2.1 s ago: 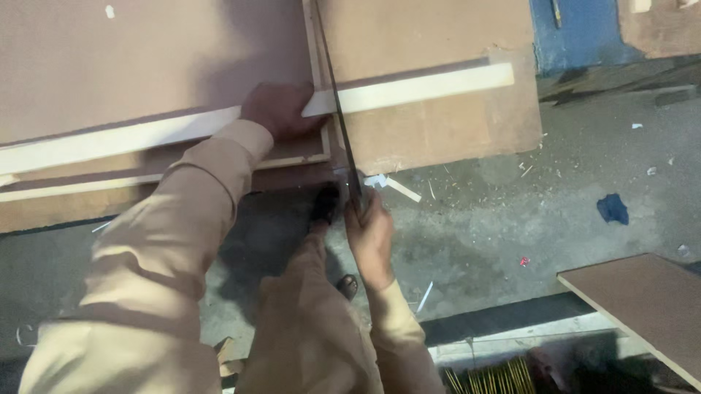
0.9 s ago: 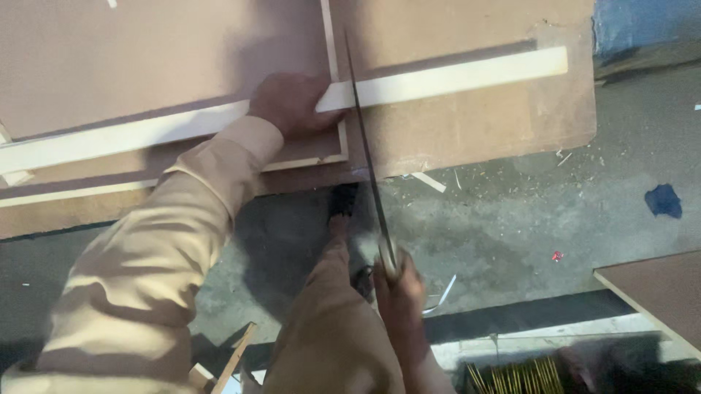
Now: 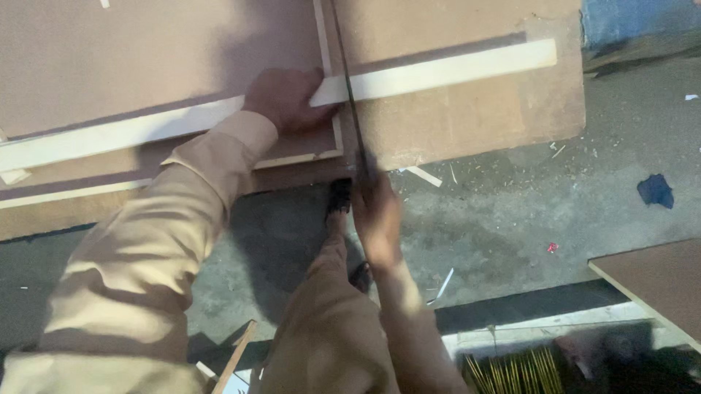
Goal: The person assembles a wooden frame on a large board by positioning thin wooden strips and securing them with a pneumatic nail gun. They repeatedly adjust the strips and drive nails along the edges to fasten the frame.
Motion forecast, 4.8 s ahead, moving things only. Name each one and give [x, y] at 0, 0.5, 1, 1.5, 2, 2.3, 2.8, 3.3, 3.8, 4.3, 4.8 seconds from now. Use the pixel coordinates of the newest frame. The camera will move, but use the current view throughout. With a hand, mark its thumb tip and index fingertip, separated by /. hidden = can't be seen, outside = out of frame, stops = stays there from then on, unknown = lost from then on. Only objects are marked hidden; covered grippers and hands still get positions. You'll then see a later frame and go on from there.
hand saw: [353, 109] [355, 113] [360, 137] [357, 130] [356, 115] [416, 95] outside outside stops
long pale wooden strip: [225, 115] [226, 107] [223, 106] [213, 107] [174, 118] [177, 118] [172, 119] [156, 4] [80, 18] [39, 8] [39, 8]
board with wooden frame edging: [159, 66] [159, 66] [159, 66] [159, 66] [159, 66] [159, 66] [159, 66] [159, 66] [159, 66] outside outside
left hand: [337, 105]/[315, 88] [334, 97]/[313, 80] [334, 93]/[311, 80] [333, 97]/[312, 79] [340, 94]/[315, 78] [341, 100]/[319, 85] [352, 102]/[335, 74] [293, 127]/[306, 119] [145, 142]/[166, 119] [82, 189]/[65, 157] [17, 182]/outside
right hand: [358, 191]/[371, 175] [361, 211]/[371, 196] [367, 233]/[372, 220] [361, 226]/[374, 210] [366, 207]/[376, 190] [409, 190]/[430, 173] [442, 117]/[474, 85] [431, 198]/[444, 171] [365, 165]/[371, 131] [235, 169]/[229, 151] outside

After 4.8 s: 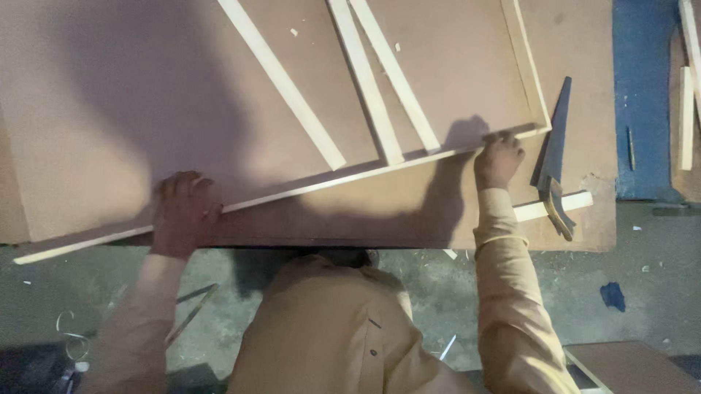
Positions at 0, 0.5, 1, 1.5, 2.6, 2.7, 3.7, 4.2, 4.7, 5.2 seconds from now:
long pale wooden strip: [365, 77] [388, 43] [316, 90] [188, 132] [153, 159] [162, 164] [165, 183] [169, 186] [166, 181] [142, 161]
board with wooden frame edging: [268, 93] [279, 82] [337, 75] [337, 75] [337, 75] [305, 145] [167, 202] stops
left hand: [220, 208]/[211, 186] [263, 219]/[259, 211] [360, 192]/[358, 184] [227, 244]/[225, 234] [204, 225]/[221, 210] [220, 235]/[233, 228] [221, 238]/[227, 244] [224, 243]/[230, 245] [227, 241]/[232, 244] [231, 248]/[238, 238]
right hand: [480, 142]/[478, 135] [410, 121]/[427, 99] [372, 184]/[367, 185] [255, 214]/[262, 207] [235, 237]/[239, 226] [231, 261]/[238, 239] [247, 267]/[272, 253] [250, 257]/[246, 256] [254, 255]/[248, 258] [265, 255]/[251, 257]

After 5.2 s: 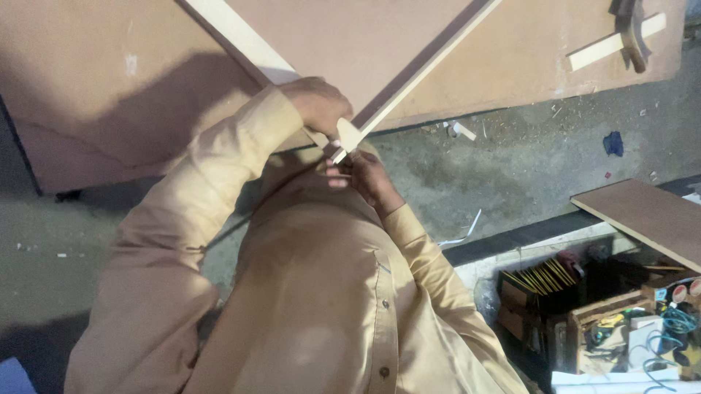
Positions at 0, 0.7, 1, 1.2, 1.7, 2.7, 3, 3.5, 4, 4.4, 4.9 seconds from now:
long pale wooden strip: [250, 44] outside outside [464, 5] stops
long pale wooden strip: outside outside outside outside outside outside [254, 2] [295, 47] [283, 38] [286, 37] [289, 35]
board with wooden frame edging: [345, 38] [345, 38] [345, 38] outside outside [380, 40] stops
left hand: [336, 139]/[338, 128] [457, 18]/[461, 25] [432, 28]/[445, 5] [396, 106]/[383, 83] [399, 120]/[400, 111] [307, 94]/[312, 72] [338, 101]/[347, 90] [335, 101]/[337, 103] [331, 98]/[335, 103] [331, 100]/[335, 101] [335, 102]/[339, 100]
right hand: [355, 146]/[338, 153] [512, 48]/[495, 52] outside outside outside [366, 129]/[363, 110] [362, 131]/[366, 103] [386, 168]/[392, 142] [378, 159]/[388, 141] [382, 141]/[386, 137] [381, 135]/[383, 141]

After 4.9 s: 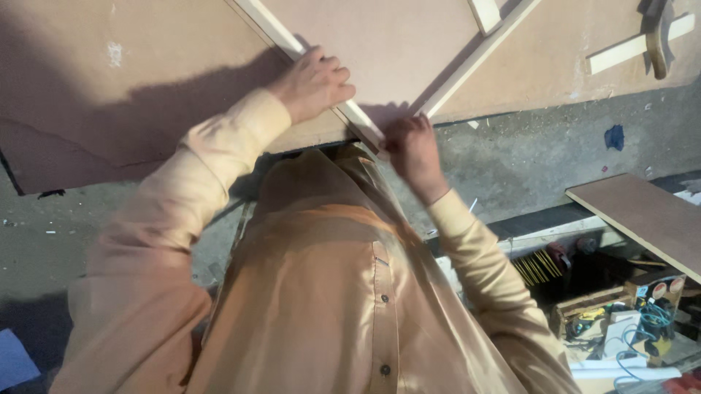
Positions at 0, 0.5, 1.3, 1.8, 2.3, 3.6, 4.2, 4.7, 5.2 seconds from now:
hand saw: [657, 24] [657, 24] [657, 24] [657, 24] hidden [469, 138] [463, 143] [454, 151] [459, 142]
long pale wooden strip: [287, 42] [283, 30] outside outside [349, 42] outside [390, 11] [399, 22] [393, 15]
left hand: [336, 98]/[340, 95] [356, 111]/[331, 88] [424, 73]/[409, 34] [439, 103]/[425, 76] [468, 108]/[449, 92] [470, 104]/[447, 92] [464, 97]/[444, 87] [468, 101]/[445, 86] [462, 98]/[440, 87]
right hand: [383, 135]/[385, 142] [398, 143]/[424, 126] [449, 138]/[443, 131] [633, 66]/[670, 50] unknown

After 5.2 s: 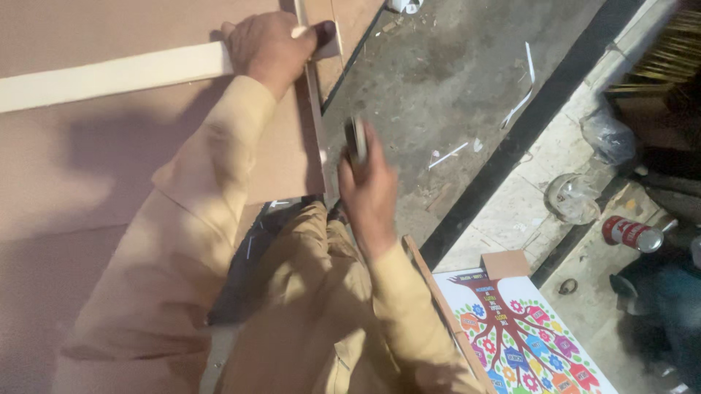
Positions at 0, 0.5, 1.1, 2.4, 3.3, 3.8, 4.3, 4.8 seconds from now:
hand saw: [347, 93] [349, 83] [359, 132] [352, 101] [361, 126] [364, 139] [363, 118] [359, 80]
long pale wooden strip: [153, 68] [146, 67] [141, 67] [133, 67] [144, 67] [147, 67] stops
left hand: [322, 30]/[297, 44] [331, 27]/[302, 42] [330, 27]/[302, 41] [322, 57]/[291, 29] [328, 57]/[294, 35] [329, 57]/[297, 34] stops
right hand: [347, 155]/[364, 119] [351, 162]/[367, 132] [362, 222]/[377, 196] [355, 187]/[369, 159] [366, 222]/[378, 194] [367, 227]/[379, 200] [369, 219]/[379, 195] [361, 175]/[366, 159]

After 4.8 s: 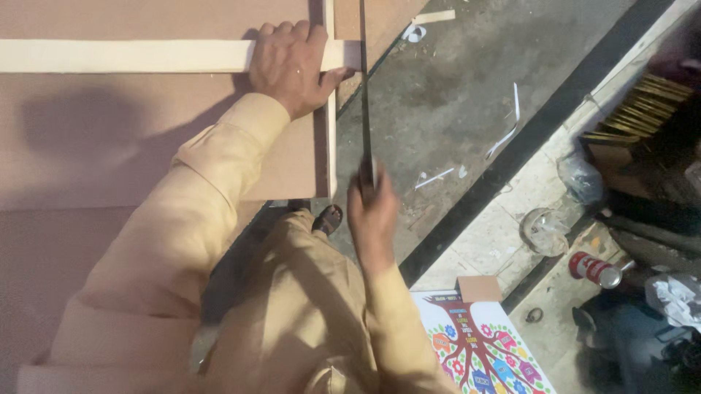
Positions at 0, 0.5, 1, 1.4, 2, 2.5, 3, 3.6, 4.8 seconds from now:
hand saw: [366, 98] [364, 58] [381, 100] [369, 52] outside outside stops
long pale wooden strip: [170, 56] [178, 56] [170, 54] [158, 53] [140, 45] [111, 125] [134, 138] [140, 162] [105, 188]
board with wooden frame edging: [148, 98] [148, 98] [148, 98] [148, 98] [148, 98] [148, 98] [148, 98] [73, 51] [71, 158]
left hand: [343, 73]/[317, 47] [343, 73]/[316, 48] [349, 73]/[319, 49] [345, 75]/[319, 51] [330, 69]/[322, 41] [302, 160]/[304, 129] [154, 133]/[162, 133] [152, 158]/[152, 148] [312, 181]/[310, 169]
right hand: [357, 187]/[364, 173] [353, 139]/[363, 126] [367, 196]/[372, 190] [352, 141]/[359, 137] [365, 19]/outside [321, 162]/[303, 129] [332, 158]/[319, 143] [326, 155]/[321, 150] [329, 193]/[318, 157]

